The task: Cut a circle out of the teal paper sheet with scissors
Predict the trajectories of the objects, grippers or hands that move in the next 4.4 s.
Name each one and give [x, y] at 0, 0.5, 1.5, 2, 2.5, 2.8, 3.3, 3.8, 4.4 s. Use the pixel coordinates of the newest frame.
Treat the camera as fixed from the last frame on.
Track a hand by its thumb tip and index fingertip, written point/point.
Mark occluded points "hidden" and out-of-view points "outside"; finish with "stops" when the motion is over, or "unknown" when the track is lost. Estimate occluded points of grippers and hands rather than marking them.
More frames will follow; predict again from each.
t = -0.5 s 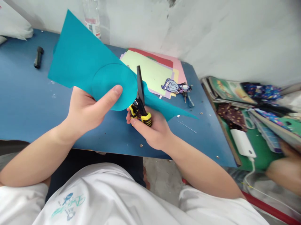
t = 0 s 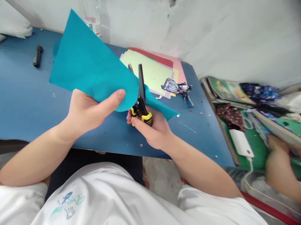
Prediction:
teal paper sheet with drawn circles: [111, 75] [110, 76] [109, 74] [110, 72] [110, 68] [110, 67] [111, 66] [111, 67] [112, 68]
left hand: [127, 100]/[121, 89] [125, 103]/[124, 89] [128, 91]/[125, 90] [136, 73]/[128, 68] [120, 102]/[112, 95] [123, 105]/[116, 100] [133, 101]/[110, 106] [133, 96]/[110, 110] [130, 96]/[111, 109]

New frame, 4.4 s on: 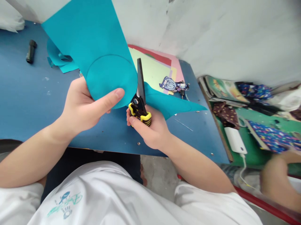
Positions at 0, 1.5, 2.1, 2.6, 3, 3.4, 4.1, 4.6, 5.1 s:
teal paper sheet with drawn circles: [108, 64] [104, 66] [99, 70] [101, 70] [101, 70] [101, 70] [105, 68] [109, 69] [109, 69]
black and yellow scissors: [139, 101] [135, 102] [128, 103] [129, 104] [129, 103] [128, 103] stops
left hand: [127, 94]/[108, 107] [133, 105]/[112, 105] [134, 107]/[103, 108] [131, 101]/[103, 109] [129, 101]/[104, 108] [126, 97]/[105, 108] [122, 98]/[102, 108] [129, 106]/[101, 108] [130, 106]/[100, 109]
right hand: [124, 118]/[129, 118] [123, 120]/[128, 118] [122, 122]/[128, 119] [122, 121]/[127, 119] [121, 121]/[126, 119] [121, 121]/[120, 115] [118, 124]/[120, 118] stops

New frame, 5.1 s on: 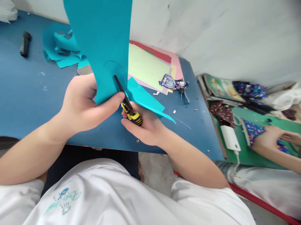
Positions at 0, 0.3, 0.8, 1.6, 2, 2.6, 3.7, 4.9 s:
black and yellow scissors: [126, 102] [126, 102] [126, 103] [130, 102] [132, 102] [136, 100] stops
left hand: [130, 103]/[99, 106] [124, 96]/[100, 105] [147, 82]/[128, 82] [126, 96]/[103, 104] [118, 97]/[105, 100] [114, 93]/[105, 93] [128, 107]/[106, 104] [127, 101]/[102, 104]
right hand: [116, 122]/[118, 115] [117, 121]/[118, 114] [117, 123]/[120, 116] [121, 118]/[124, 115] [120, 120]/[124, 117] [121, 118]/[125, 117] stops

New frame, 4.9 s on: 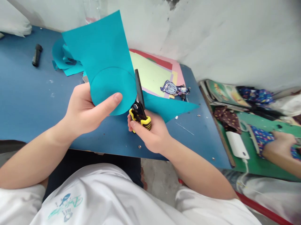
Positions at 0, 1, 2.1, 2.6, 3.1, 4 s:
left hand: [130, 109]/[106, 110] [127, 105]/[117, 113] [123, 96]/[105, 111] [124, 103]/[103, 111] [119, 95]/[102, 109] [130, 101]/[108, 113]
right hand: [125, 122]/[129, 122] [126, 121]/[130, 123] [126, 122]/[132, 125] [126, 123]/[135, 126] [126, 123]/[135, 126] [125, 124]/[131, 125]

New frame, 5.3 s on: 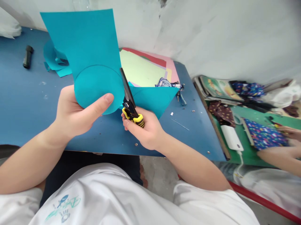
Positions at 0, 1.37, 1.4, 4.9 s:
teal paper sheet with drawn circles: [99, 72] [96, 77] [96, 77] [100, 88]
left hand: [119, 106]/[96, 112] [134, 110]/[113, 102] [137, 107]/[117, 99] [124, 123]/[117, 111]

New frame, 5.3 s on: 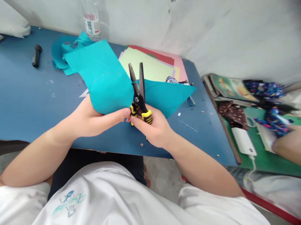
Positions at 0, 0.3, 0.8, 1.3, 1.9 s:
teal paper sheet with drawn circles: [111, 84] [111, 79] [110, 76] [107, 78] [111, 79]
black and yellow scissors: [139, 101] [139, 101] [136, 104] [135, 107] [138, 106]
left hand: [132, 133]/[126, 118] [130, 124]/[127, 112] [106, 82]/[112, 82] [118, 88]/[110, 97] [115, 101]/[115, 77]

